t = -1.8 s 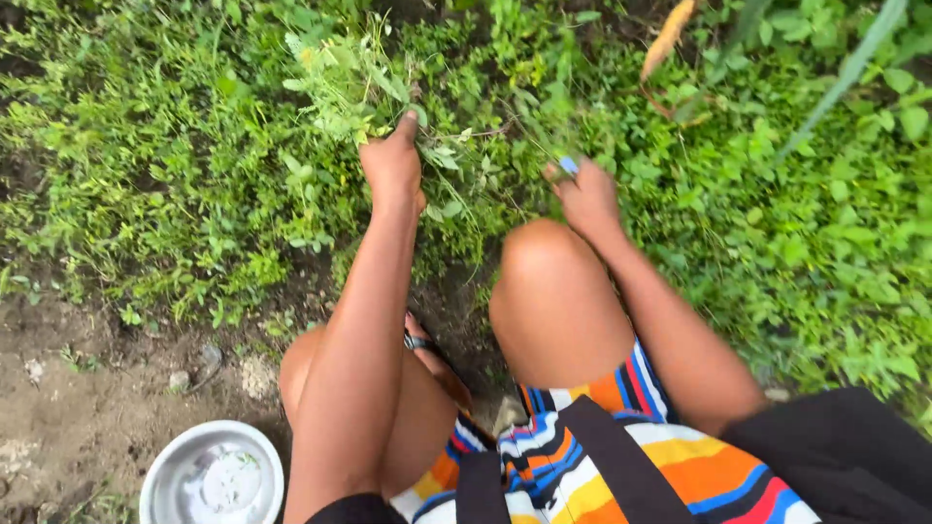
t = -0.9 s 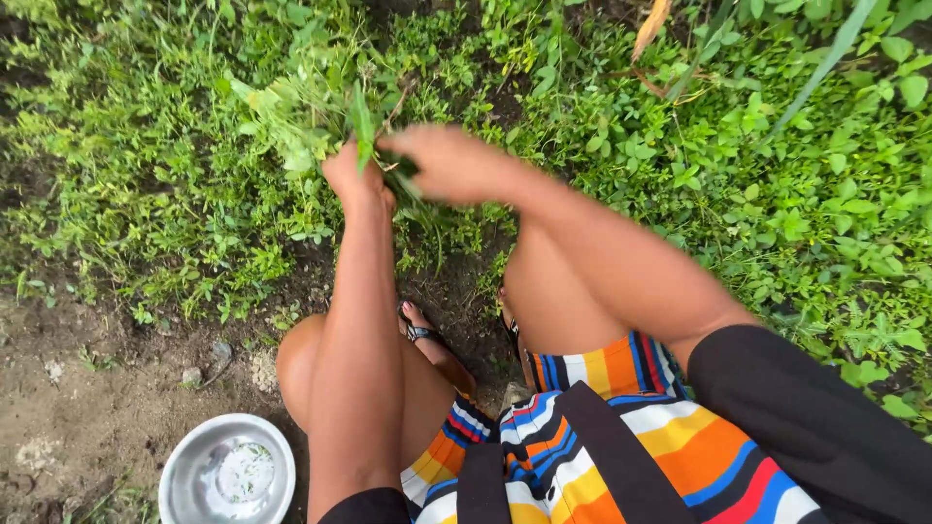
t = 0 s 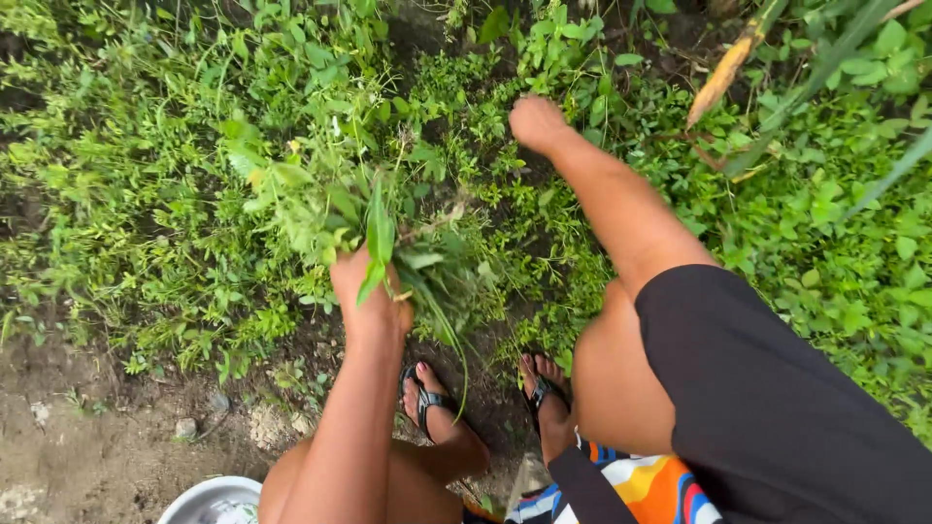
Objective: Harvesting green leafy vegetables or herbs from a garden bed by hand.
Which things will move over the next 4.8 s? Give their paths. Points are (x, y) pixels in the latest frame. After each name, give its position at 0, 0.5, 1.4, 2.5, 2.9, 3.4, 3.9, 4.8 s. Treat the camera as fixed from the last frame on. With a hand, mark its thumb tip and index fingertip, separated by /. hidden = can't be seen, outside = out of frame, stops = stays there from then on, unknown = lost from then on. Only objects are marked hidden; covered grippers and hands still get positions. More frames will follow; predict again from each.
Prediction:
bunch of leafy green plants: (361, 221) (358, 219) (352, 211) (334, 269) (354, 252) (350, 259) (323, 271) (312, 246)
left hand: (380, 228)/(366, 226) (383, 223)/(382, 223) (363, 229)/(357, 246) (346, 254)/(360, 258) (375, 256)/(373, 255) (373, 265)/(374, 267) (335, 273)/(334, 281) (333, 248)/(334, 249)
right hand: (520, 117)/(523, 119) (542, 113)/(549, 105) (511, 142)/(512, 135) (366, 275)/(351, 267) (387, 225)/(379, 220) (405, 218)/(401, 213) stops

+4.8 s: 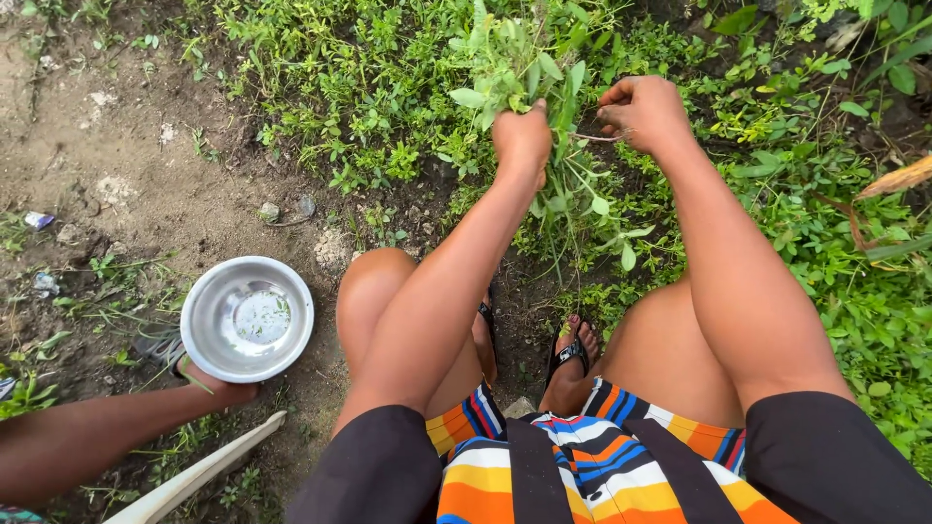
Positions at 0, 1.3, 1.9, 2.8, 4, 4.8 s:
bunch of leafy green plants: (524, 90) (521, 93) (521, 91) (463, 89) (441, 81) (436, 75)
left hand: (542, 100)/(535, 104) (537, 103)/(524, 103) (537, 102)/(529, 111) (479, 94)/(472, 108) (452, 79)/(452, 96) (445, 70)/(447, 87)
right hand: (603, 115)/(604, 108) (601, 116)/(603, 109) (599, 117)/(603, 108) (613, 117)/(616, 112) (616, 115)/(620, 111) (622, 114)/(625, 109)

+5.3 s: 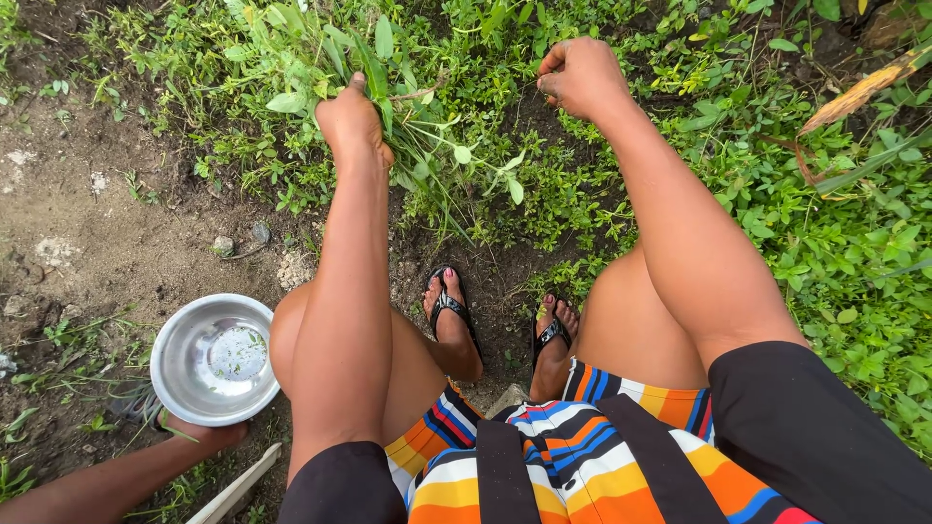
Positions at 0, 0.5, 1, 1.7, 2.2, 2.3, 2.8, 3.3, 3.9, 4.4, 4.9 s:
bunch of leafy green plants: (347, 76) (353, 76) (358, 75) (364, 75) (366, 75) (366, 75) (366, 74) stops
left hand: (357, 72)/(362, 86) (364, 69)/(369, 86) (366, 67)/(367, 88) (373, 69)/(371, 86) (376, 70)/(370, 86) (375, 69)/(370, 86) (376, 69)/(373, 86) (377, 70)/(375, 85) stops

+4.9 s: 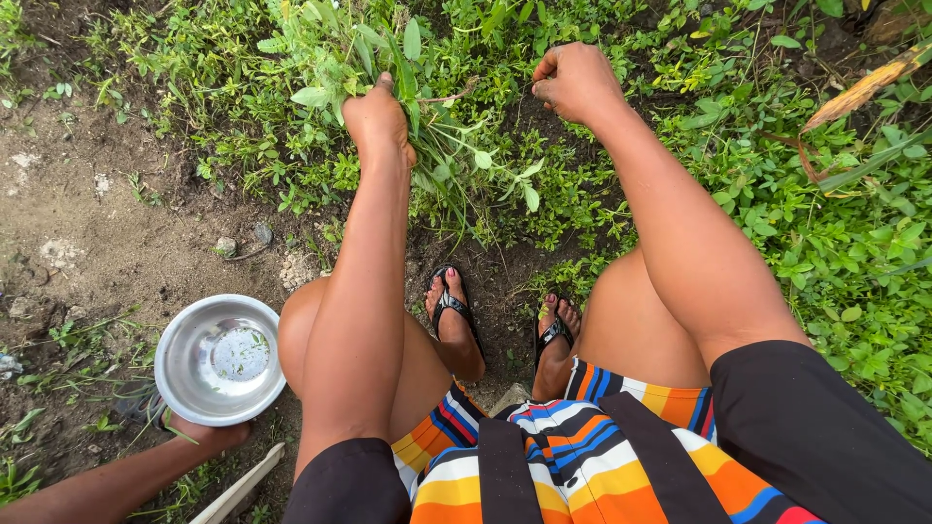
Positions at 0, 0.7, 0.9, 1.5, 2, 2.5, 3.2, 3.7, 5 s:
bunch of leafy green plants: (373, 76) (374, 76) (375, 76) (374, 76) (375, 77) (376, 77) (377, 77) (373, 78) (328, 57)
left hand: (382, 71)/(380, 85) (384, 73)/(381, 85) (384, 71)/(380, 82) (384, 71)/(379, 80) (385, 71)/(382, 83) (386, 72)/(382, 80) (387, 72)/(381, 83) (384, 74)/(380, 87) (319, 30)/(342, 41)

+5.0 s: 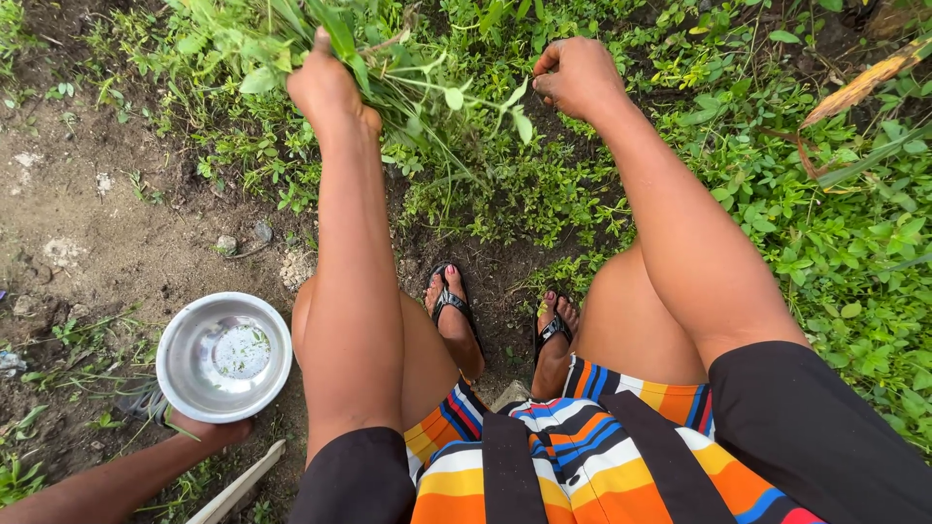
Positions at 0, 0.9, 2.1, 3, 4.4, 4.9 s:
bunch of leafy green plants: (328, 51) (369, 133) (379, 88) (420, 49) (429, 48) (431, 51)
left hand: (318, 24)/(341, 35) (376, 138)/(373, 145) (390, 85)/(399, 95) (430, 48)/(424, 54) (439, 47)/(433, 57) (439, 48)/(437, 56)
right hand: (538, 83)/(540, 79) (446, 113)/(439, 113) (415, 107)/(403, 95) outside outside outside

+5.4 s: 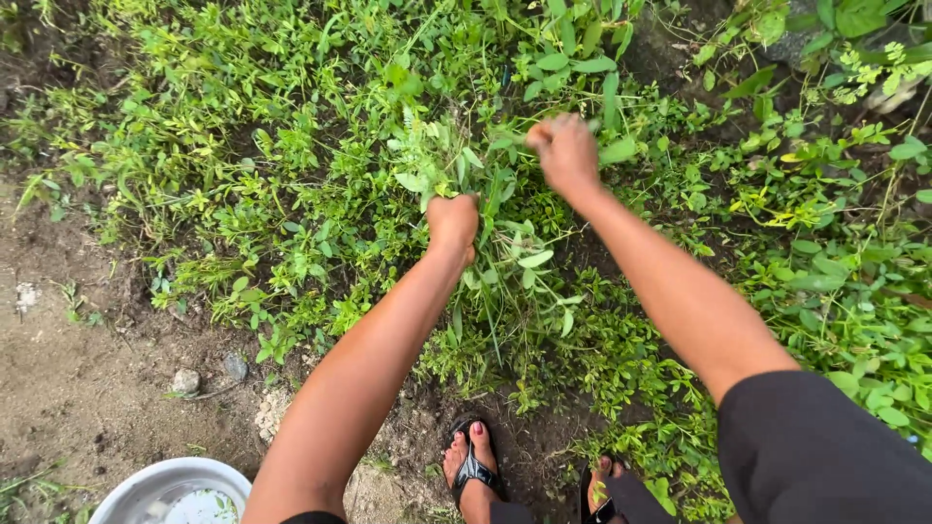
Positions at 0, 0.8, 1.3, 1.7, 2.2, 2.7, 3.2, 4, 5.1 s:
bunch of leafy green plants: (463, 195) (424, 194) (411, 188) (416, 193) (427, 189) (436, 193) (433, 196) (436, 196) (462, 186)
left hand: (475, 194)/(471, 203) (436, 185)/(435, 189) (428, 192)/(432, 199) (431, 192)/(434, 197) (428, 179)/(439, 186) (448, 194)/(451, 198) (448, 199)/(451, 198) (457, 199)/(459, 200) (482, 187)/(470, 202)
right hand: (533, 136)/(536, 136) (463, 131)/(454, 125) (401, 91)/(406, 86) (463, 67)/(460, 51) (461, 212)/(460, 200) (496, 143)/(492, 126) (617, 59)/(626, 23) outside/(713, 3) (505, 207)/(518, 195)

